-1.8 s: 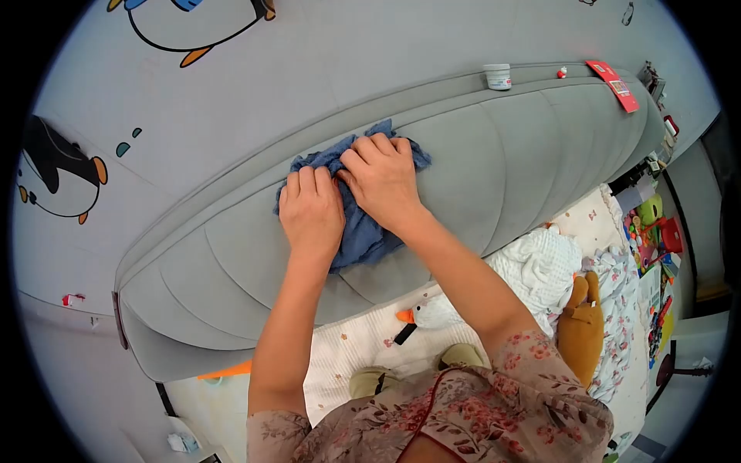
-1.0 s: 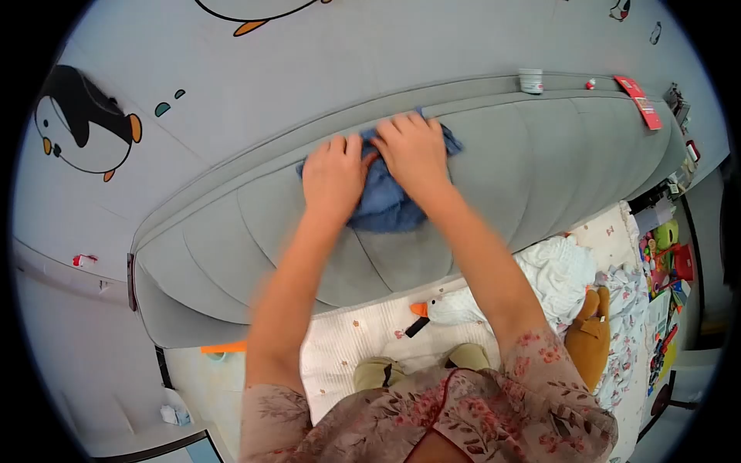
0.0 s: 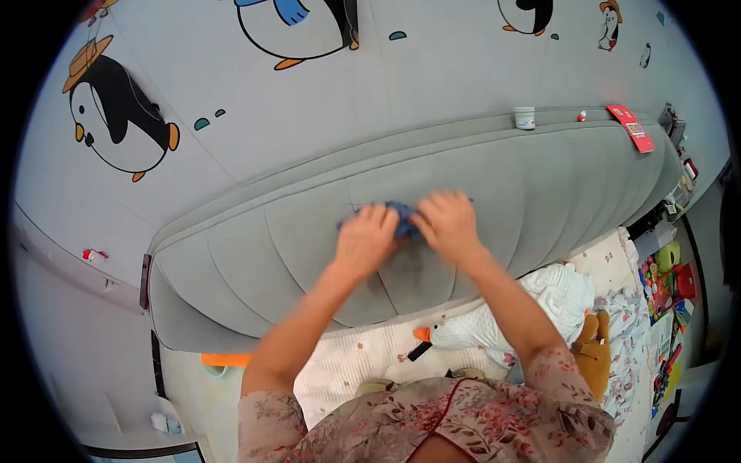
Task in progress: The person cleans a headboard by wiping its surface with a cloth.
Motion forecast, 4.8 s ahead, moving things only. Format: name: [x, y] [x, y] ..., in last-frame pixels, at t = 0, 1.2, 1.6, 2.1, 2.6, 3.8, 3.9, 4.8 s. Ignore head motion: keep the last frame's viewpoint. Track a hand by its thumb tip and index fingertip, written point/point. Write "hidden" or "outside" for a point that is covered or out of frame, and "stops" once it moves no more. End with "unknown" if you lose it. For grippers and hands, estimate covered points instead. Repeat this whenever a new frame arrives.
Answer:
blue cloth: [402, 220] [419, 262] [407, 199] [419, 264] [416, 279] [406, 176] [418, 223] [441, 274]
left hand: [401, 234]/[389, 221] [408, 274]/[403, 269] [392, 210]/[390, 205] [400, 270]/[398, 257] [406, 292]/[404, 281] [388, 189]/[391, 167] [399, 236]/[407, 210] [421, 289]/[437, 262]
right hand: [411, 218]/[425, 214] [421, 261]/[436, 261] [410, 199]/[426, 198] [423, 253]/[438, 248] [419, 275]/[430, 276] [418, 181]/[417, 162] [425, 235]/[427, 219] [459, 275]/[456, 266]

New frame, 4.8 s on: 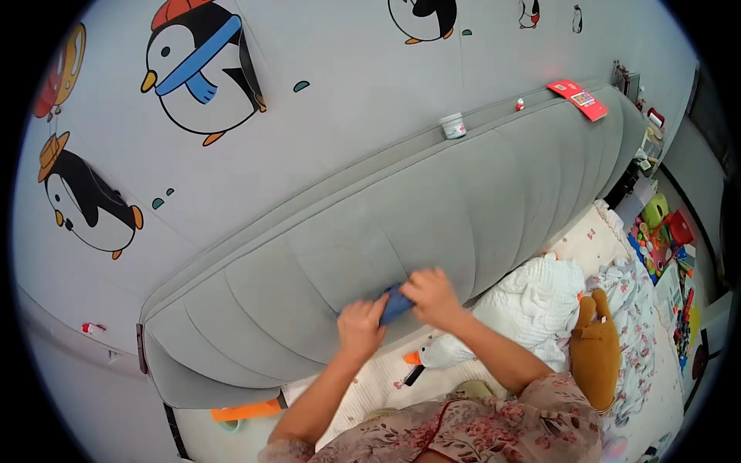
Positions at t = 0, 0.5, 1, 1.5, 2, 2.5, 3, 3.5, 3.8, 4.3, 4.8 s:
blue cloth: [394, 303] [427, 259] [254, 251] [250, 282] [301, 325] [308, 325] [269, 268] [243, 254] [308, 315] [259, 269] [305, 321]
left hand: [379, 321]/[386, 293] [422, 281]/[425, 265] [251, 266]/[245, 243] [245, 290]/[235, 271] [302, 340]/[293, 319] [311, 345]/[302, 326] [266, 285]/[256, 260] [240, 268]/[229, 243] [313, 334]/[299, 313] [253, 284]/[243, 260] [295, 331]/[291, 308]
right hand: [413, 301]/[407, 293] [447, 270]/[442, 255] [269, 252]/[258, 238] [267, 281]/[252, 268] [312, 320]/[299, 309] [318, 334]/[312, 325] [278, 273]/[274, 264] [259, 247]/[244, 234] [317, 318]/[309, 307] [268, 268]/[259, 255] [316, 315]/[307, 307]

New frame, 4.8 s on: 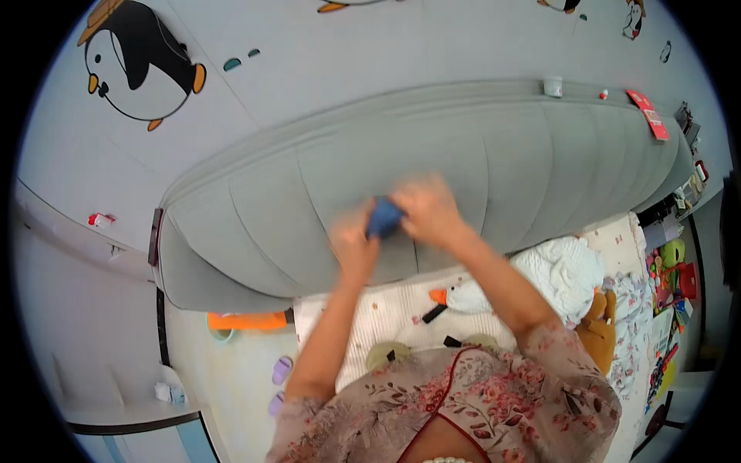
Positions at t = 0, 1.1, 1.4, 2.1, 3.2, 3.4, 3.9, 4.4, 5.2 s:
blue cloth: [386, 218] [504, 199] [427, 232] [248, 176] [280, 210] [286, 233] [293, 236] [279, 212] [303, 240]
left hand: [365, 229]/[373, 200] [491, 211]/[499, 186] [426, 244]/[416, 219] [230, 180]/[230, 165] [275, 226]/[270, 208] [282, 247]/[278, 227] [291, 255]/[282, 234] [278, 229]/[269, 207] [300, 253]/[295, 234]
right hand: [401, 213]/[397, 201] [509, 209]/[512, 188] [438, 236]/[431, 218] [269, 172]/[252, 158] [293, 225]/[283, 206] [300, 241]/[288, 224] [308, 248]/[300, 237] [290, 222]/[284, 212] [317, 246]/[306, 233]

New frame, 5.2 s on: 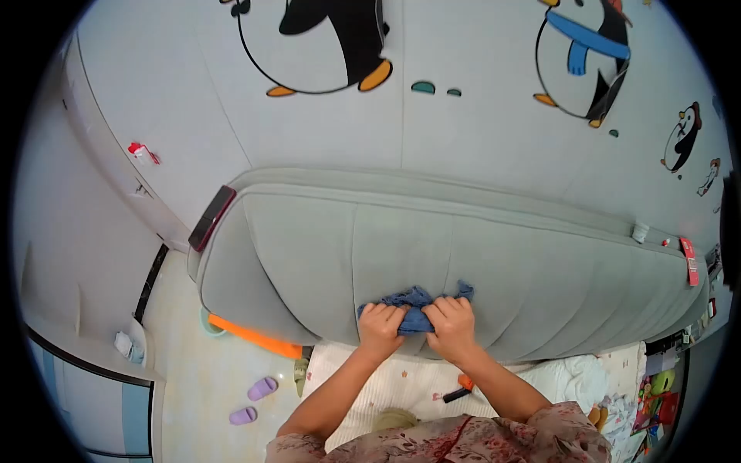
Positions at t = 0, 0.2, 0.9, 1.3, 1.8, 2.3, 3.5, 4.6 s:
blue cloth: [415, 310] [413, 250] [408, 197] [406, 302] [403, 280] [398, 239] [459, 294] [478, 318]
left hand: [399, 320]/[406, 301] [387, 255]/[401, 227] [386, 217]/[400, 189] [390, 315]/[399, 292] [393, 293]/[396, 265] [384, 255]/[390, 230] [433, 306]/[452, 275] [463, 329]/[475, 304]
right hand: [428, 322]/[426, 307] [432, 259]/[429, 239] [428, 215]/[427, 196] [420, 319]/[419, 304] [416, 299]/[416, 281] [408, 258]/[407, 241] [484, 307]/[481, 291] [481, 332]/[488, 317]

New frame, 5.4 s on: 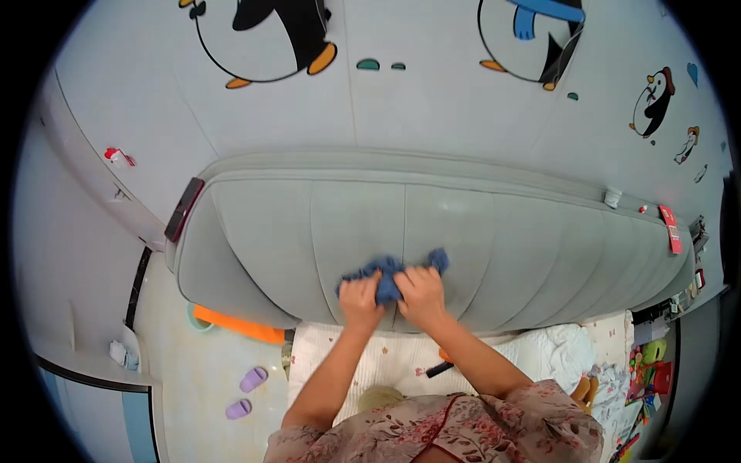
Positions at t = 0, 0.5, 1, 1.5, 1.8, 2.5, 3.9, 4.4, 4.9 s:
blue cloth: [389, 279] [442, 227] [454, 322] [484, 310] [516, 298] [456, 225] [376, 291] [290, 223] [304, 250]
left hand: [376, 293]/[379, 271] [423, 243]/[431, 217] [448, 337]/[444, 316] [476, 325]/[469, 305] [495, 331]/[507, 313] [383, 337]/[387, 323] [377, 337]/[384, 328] [270, 252]/[260, 239] [241, 275]/[238, 271]
right hand: [400, 294]/[398, 282] [458, 232]/[458, 221] [468, 328]/[469, 315] [493, 336]/[495, 302] [520, 294]/[528, 276] [449, 221]/[476, 188] [379, 297]/[354, 291] [276, 225]/[269, 197] [310, 256]/[289, 230]

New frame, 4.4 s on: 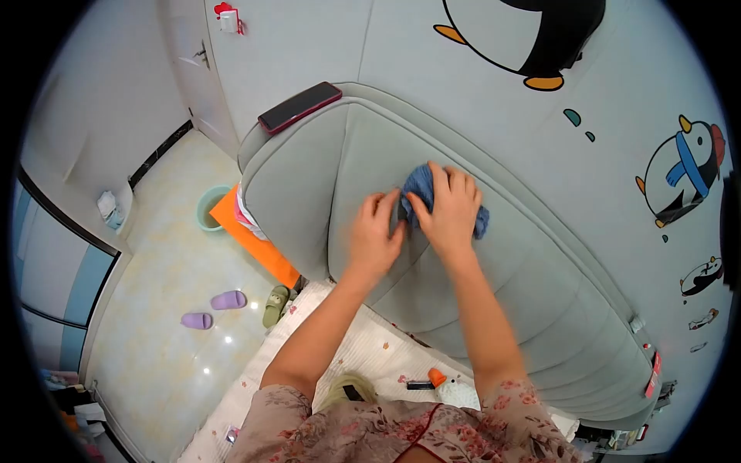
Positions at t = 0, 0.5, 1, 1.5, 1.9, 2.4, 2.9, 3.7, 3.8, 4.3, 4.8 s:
blue cloth: [438, 201] [446, 238] [477, 217] [380, 133] [407, 150] [486, 209] [470, 221] [358, 208] [372, 135] [350, 185] [347, 203]
left hand: [394, 215]/[393, 196] [351, 221]/[351, 215] [283, 132]/[274, 157] [284, 138]/[273, 161] [291, 140]/[280, 160] [292, 142]/[280, 162] stops
right hand: [418, 193]/[433, 163] [442, 245]/[446, 211] [477, 224]/[495, 193] [376, 132]/[382, 112] [402, 144]/[409, 125] [482, 196]/[489, 180] [472, 211]/[478, 189] [371, 207]/[358, 189] [378, 134]/[373, 112] [356, 179]/[356, 160] [351, 208]/[350, 186]

